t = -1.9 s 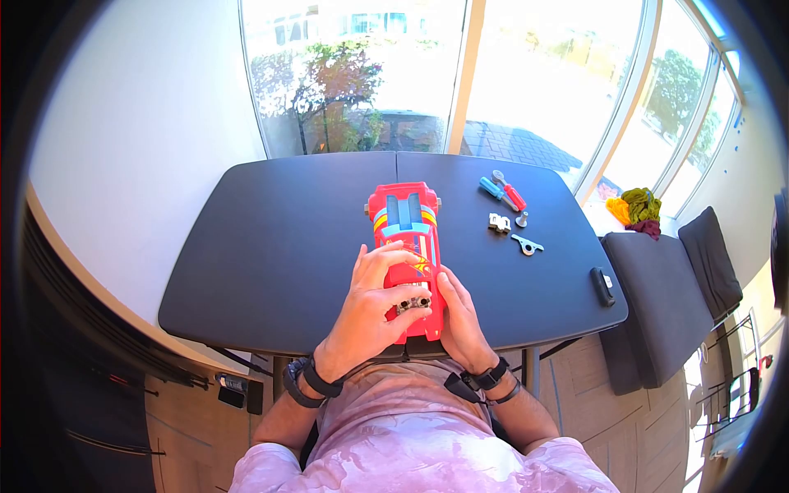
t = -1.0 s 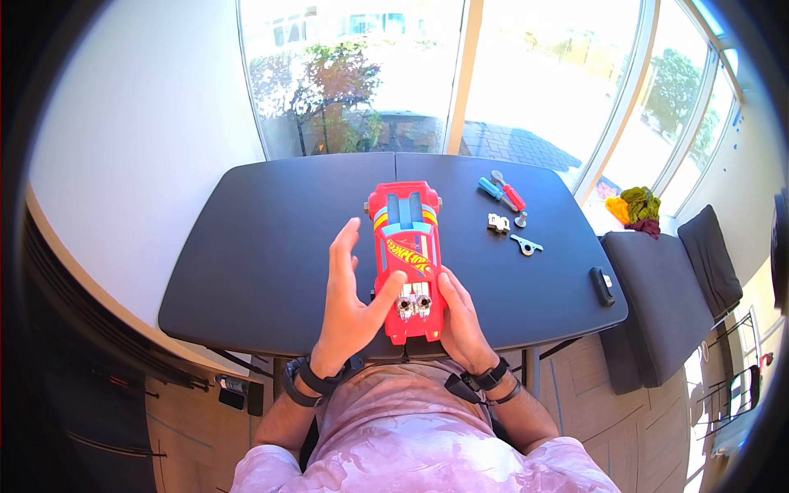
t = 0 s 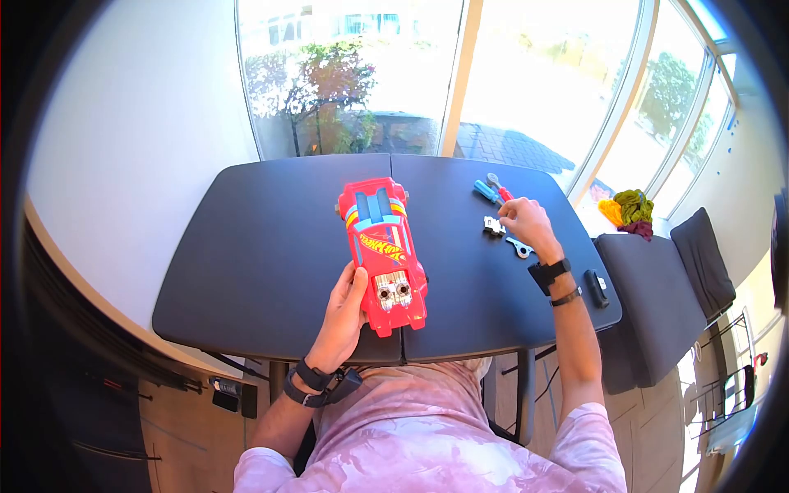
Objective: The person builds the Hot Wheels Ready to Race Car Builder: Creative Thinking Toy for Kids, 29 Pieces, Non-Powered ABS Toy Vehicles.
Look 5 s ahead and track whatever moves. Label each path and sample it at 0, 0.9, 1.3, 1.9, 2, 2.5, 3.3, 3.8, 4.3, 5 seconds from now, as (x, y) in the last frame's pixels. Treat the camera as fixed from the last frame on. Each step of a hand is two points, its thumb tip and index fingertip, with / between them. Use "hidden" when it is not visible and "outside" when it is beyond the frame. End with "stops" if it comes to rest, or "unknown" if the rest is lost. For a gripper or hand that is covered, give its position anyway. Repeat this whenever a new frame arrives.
red toy car with yellow underside: (382, 253) (389, 256) (393, 256) (400, 258) (399, 258) (391, 252) (383, 243) (364, 250) (372, 255) (374, 257)
chrome toy engine piece: (493, 227) (396, 212) (392, 209) (401, 210) (402, 210) (386, 206) hidden hidden hidden hidden
gray toy bumper with ring: (520, 248) (520, 248) (520, 248) (520, 248) (520, 248) (520, 248) (520, 248) (518, 247) (517, 247) (416, 180)
left hand: (357, 268)/(373, 257) (367, 271)/(375, 257) (370, 272)/(378, 257) (377, 280)/(381, 257) (378, 279)/(382, 257) (367, 273)/(372, 255) (361, 274)/(368, 251) (364, 289)/(362, 254) (368, 292)/(368, 258) (372, 295)/(372, 261)
right hand: (502, 222)/(504, 214) (403, 233)/(396, 206) (401, 226)/(388, 200) (402, 214)/(403, 190) (402, 213)/(403, 190) (404, 222)/(431, 178) (417, 289)/(390, 262) (478, 220)/(482, 219) (524, 248)/(525, 244) (434, 188)/(434, 181)

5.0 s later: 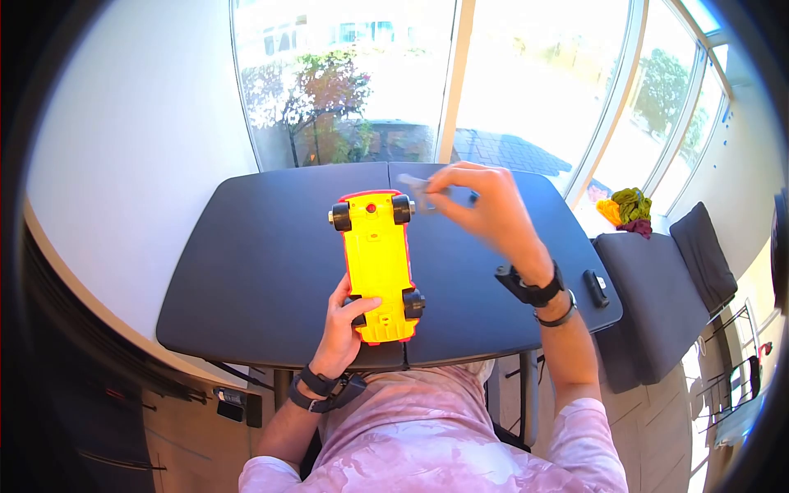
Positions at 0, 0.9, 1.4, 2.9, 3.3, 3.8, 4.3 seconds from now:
gray toy bumper with ring: (419, 191) (369, 199) stops
gray toy screw: (513, 226) (513, 226) (513, 226) (367, 205) stops
right hand: (436, 198)/(435, 191) (388, 186)/(386, 176) (512, 197)/(508, 192) (377, 217)/(371, 200) (381, 221)/(376, 201) (388, 217)/(387, 205) (390, 217)/(384, 203)

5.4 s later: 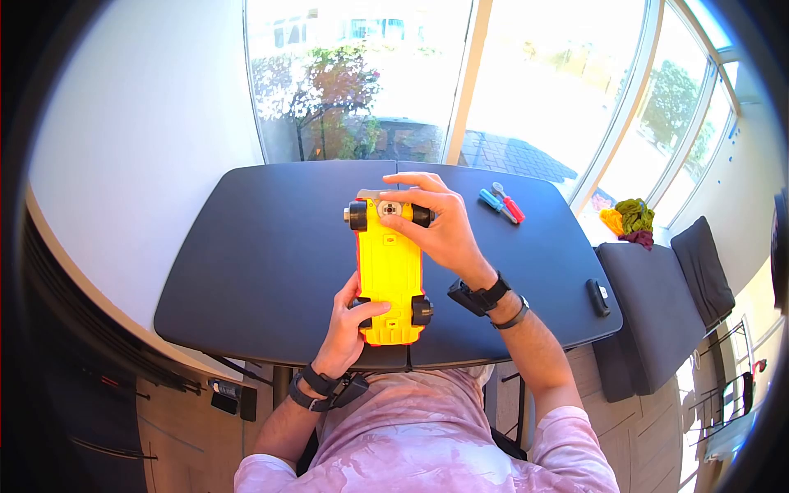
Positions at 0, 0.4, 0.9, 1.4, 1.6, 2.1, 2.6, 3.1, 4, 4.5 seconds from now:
red toy car with yellow underside: (390, 269) (384, 267) (408, 277) (420, 243) (420, 240) (409, 238) (405, 246) stops
chrome toy engine piece: hidden hidden (402, 260) (425, 289) (423, 286) (407, 265) stops
left hand: (387, 307)/(386, 270) (382, 296)/(382, 268) (387, 290)/(382, 229) (381, 274)/(383, 247) (400, 295)/(386, 244) (391, 271)/(387, 237) (392, 271)/(391, 248) (392, 267)/(381, 249) (341, 293)/(349, 280) (339, 297)/(348, 281)
right hand: (387, 220)/(383, 197) (417, 208)/(422, 178) (476, 244)/(432, 285) (438, 273)/(429, 247) (437, 271)/(431, 241) (424, 255)/(422, 252) (417, 257)/(418, 262) (418, 254)/(422, 257) (521, 254)/(526, 249) (594, 284)/(595, 281)

